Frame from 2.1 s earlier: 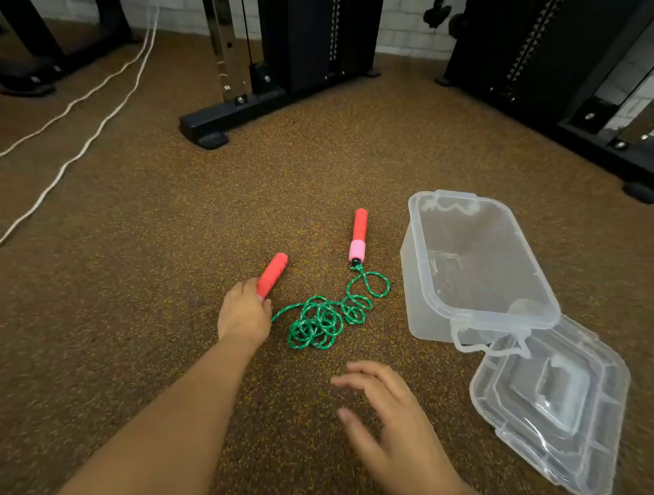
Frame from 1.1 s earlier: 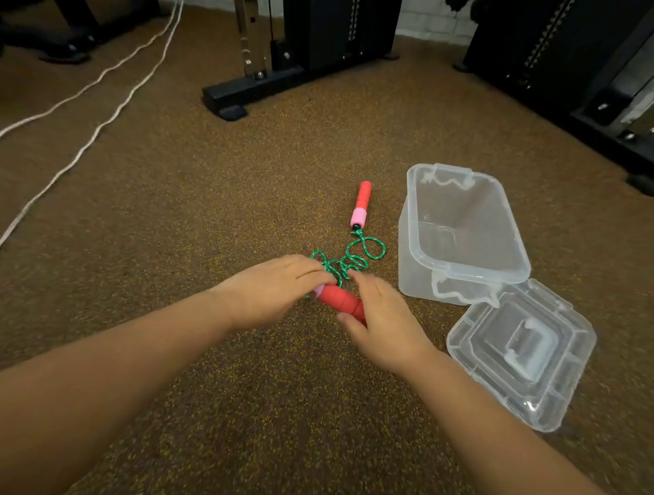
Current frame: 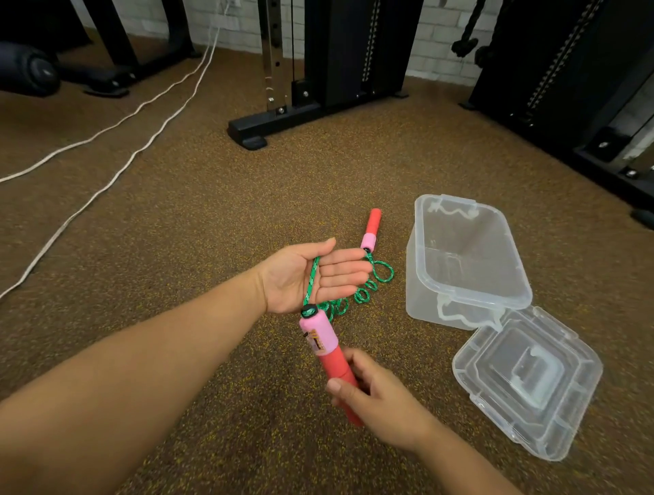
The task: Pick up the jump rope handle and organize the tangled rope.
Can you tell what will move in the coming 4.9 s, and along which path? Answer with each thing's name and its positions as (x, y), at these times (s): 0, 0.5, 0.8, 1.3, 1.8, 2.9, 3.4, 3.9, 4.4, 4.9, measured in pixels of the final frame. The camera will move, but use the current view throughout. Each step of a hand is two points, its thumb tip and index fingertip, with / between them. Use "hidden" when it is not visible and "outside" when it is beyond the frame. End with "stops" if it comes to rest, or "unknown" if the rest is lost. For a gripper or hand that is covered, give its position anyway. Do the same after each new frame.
green jump rope with red and pink handles: (322, 311) (318, 307) (325, 312) (324, 302) (332, 301) (364, 282) (353, 297) (355, 280) (368, 286) (349, 281)
left hand: (335, 244)/(365, 259) (358, 264)/(385, 292) (375, 279)/(397, 318) (347, 235)/(382, 256) (343, 232)/(367, 268) (352, 251)/(332, 272) (353, 246)/(335, 267) (337, 231)/(326, 253) (341, 236)/(329, 256) (326, 220)/(332, 234)
right hand: (325, 384)/(324, 366) (353, 363)/(350, 313) (348, 309)/(340, 280) (347, 329)/(343, 344) (344, 310)/(340, 330) (391, 306)/(388, 293) (387, 317)/(401, 287) (361, 311)/(355, 314) (390, 340)/(387, 298) (360, 305)/(343, 312)

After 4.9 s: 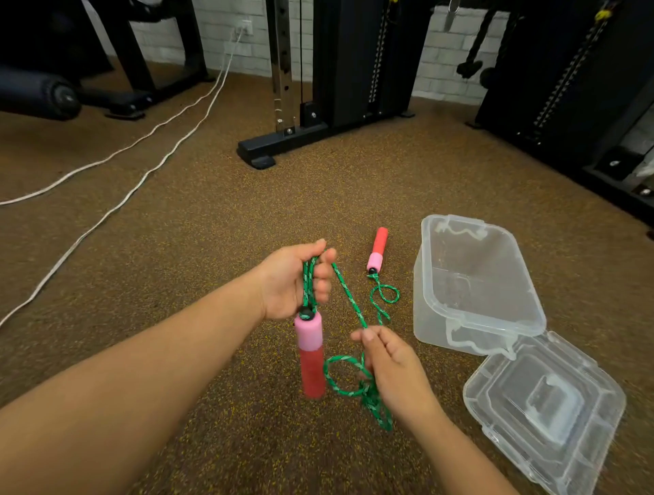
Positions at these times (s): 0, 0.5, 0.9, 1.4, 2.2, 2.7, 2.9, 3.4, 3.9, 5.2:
green jump rope with red and pink handles: (354, 306) (339, 315) (362, 326) (357, 307) (341, 315) (358, 312) (364, 296) (338, 294) (343, 282) (336, 294)
left hand: (330, 244)/(336, 259) (353, 261)/(363, 294) (365, 280)/(336, 303) (357, 271)/(335, 297) (348, 265)/(324, 286) (340, 265)/(313, 286) (323, 243)/(301, 267) (350, 252)/(332, 281) (345, 253)/(331, 287) (359, 252)/(359, 315)
right hand: (364, 331)/(347, 339) (347, 322)/(345, 342) (362, 341)/(357, 307) (374, 317)/(368, 313) (396, 322)/(401, 296) (373, 332)/(367, 347) (415, 347)/(408, 345) (347, 315)/(338, 296) (344, 315)/(336, 326) (368, 299)/(364, 314)

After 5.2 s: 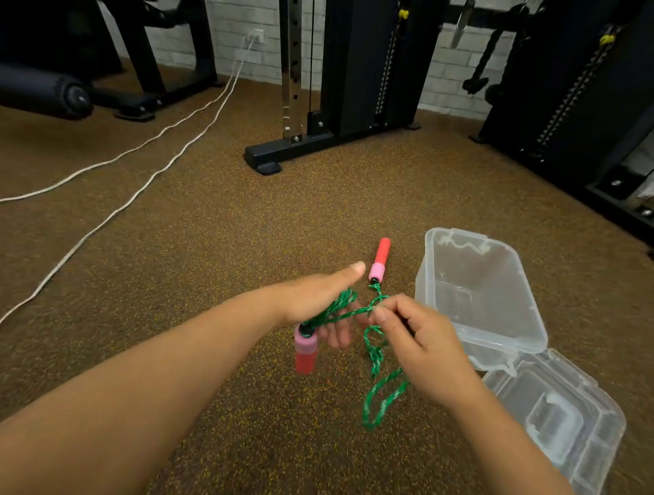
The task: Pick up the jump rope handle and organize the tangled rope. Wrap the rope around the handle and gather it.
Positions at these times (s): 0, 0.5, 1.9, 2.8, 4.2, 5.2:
green jump rope with red and pink handles: (342, 304) (371, 305) (339, 285) (335, 298) (320, 285) (312, 293)
left hand: (366, 264)/(363, 326) (353, 275)/(334, 294) (304, 203)/(360, 260) (366, 265)/(373, 289) (348, 253)/(366, 268) (344, 261)/(344, 276)
right hand: (374, 311)/(369, 325) (411, 326)/(385, 312) (334, 345)/(332, 356) (380, 332)/(371, 348) (354, 329)/(337, 335) (372, 329)/(350, 341)

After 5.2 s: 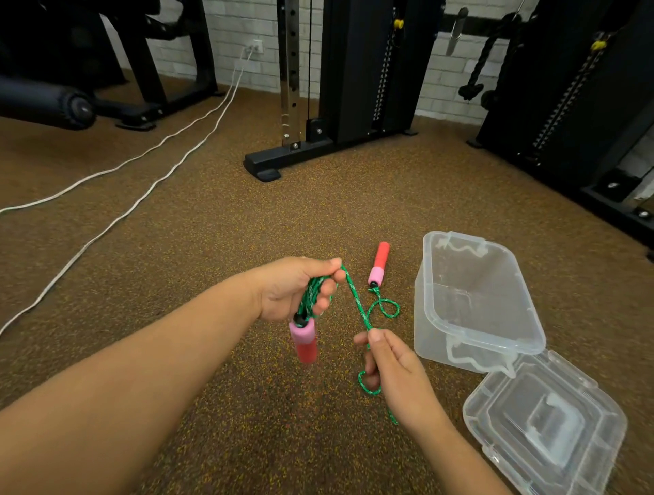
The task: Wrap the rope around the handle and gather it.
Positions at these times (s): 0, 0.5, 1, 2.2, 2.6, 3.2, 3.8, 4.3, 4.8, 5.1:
green jump rope with red and pink handles: (311, 296) (297, 274) (317, 310) (339, 330) (349, 294) (333, 335) (339, 278) (358, 317) (323, 313) (316, 303)
left hand: (342, 264)/(342, 279) (317, 233)/(320, 246) (357, 290)/(351, 308) (379, 310)/(390, 341) (358, 256)/(378, 280) (384, 320)/(372, 345) (356, 248)/(367, 251) (391, 280)/(390, 330) (370, 290)/(363, 309) (364, 273)/(357, 291)
right hand: (370, 330)/(349, 343) (389, 357)/(387, 350) (353, 317)/(370, 276) (384, 310)/(373, 339) (350, 346)/(346, 368) (393, 314)/(381, 340) (350, 358)/(340, 364) (404, 291)/(390, 321) (397, 326)/(374, 335) (394, 339)/(400, 335)

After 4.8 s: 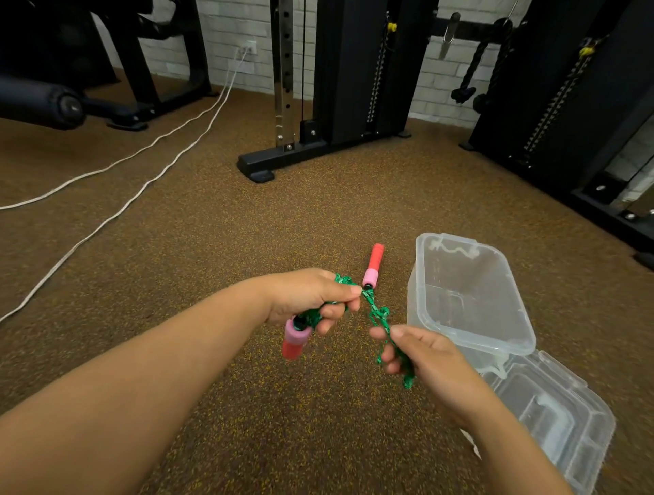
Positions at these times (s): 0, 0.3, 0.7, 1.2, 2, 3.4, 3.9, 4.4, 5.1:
green jump rope with red and pink handles: (315, 315) (308, 305) (317, 321) (330, 301) (351, 302) (325, 282) (335, 322) (327, 294) (341, 315)
left hand: (362, 292)/(355, 311) (356, 275)/(349, 293) (368, 294)/(360, 312) (361, 249)/(360, 271) (367, 261)/(351, 324) (318, 230)/(346, 264) (362, 267)/(357, 346) (350, 240)/(355, 264) (367, 277)/(356, 331)
right hand: (389, 328)/(366, 337) (386, 341)/(392, 337) (368, 360)/(380, 328) (378, 332)/(358, 336) (397, 302)/(379, 323) (340, 339)/(335, 355) (386, 296)/(373, 312) (366, 332)/(356, 354) (382, 306)/(365, 321)

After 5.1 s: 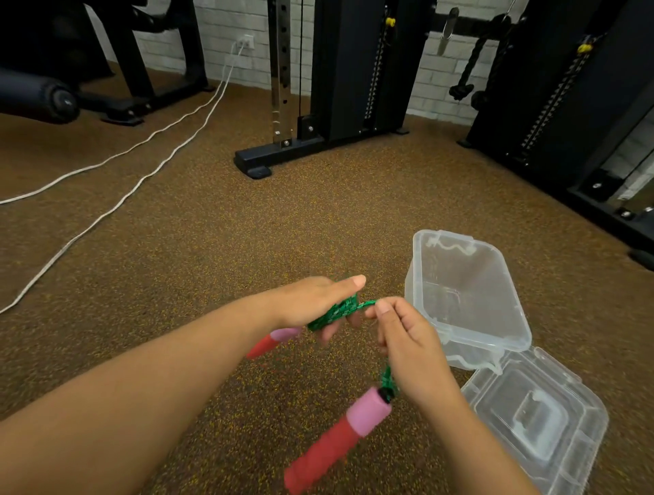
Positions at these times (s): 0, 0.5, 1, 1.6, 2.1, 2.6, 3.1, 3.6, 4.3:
green jump rope with red and pink handles: (337, 311) (358, 317) (344, 282) (342, 276) (368, 312) (352, 331) (363, 342) (399, 312) (415, 313)
left hand: (363, 273)/(353, 327) (373, 268)/(354, 297) (357, 243)/(369, 244) (357, 246)/(365, 246) (390, 278)/(355, 319) (412, 298)/(375, 356) (356, 377)/(374, 370) (394, 321)/(399, 308) (402, 301)/(422, 297)
right hand: (378, 302)/(362, 318) (385, 295)/(370, 317) (355, 327)/(353, 326) (339, 348)/(356, 318) (364, 352)/(377, 311) (348, 367)/(349, 314) (359, 377)/(359, 341) (401, 331)/(401, 327) (515, 290)/(510, 276)

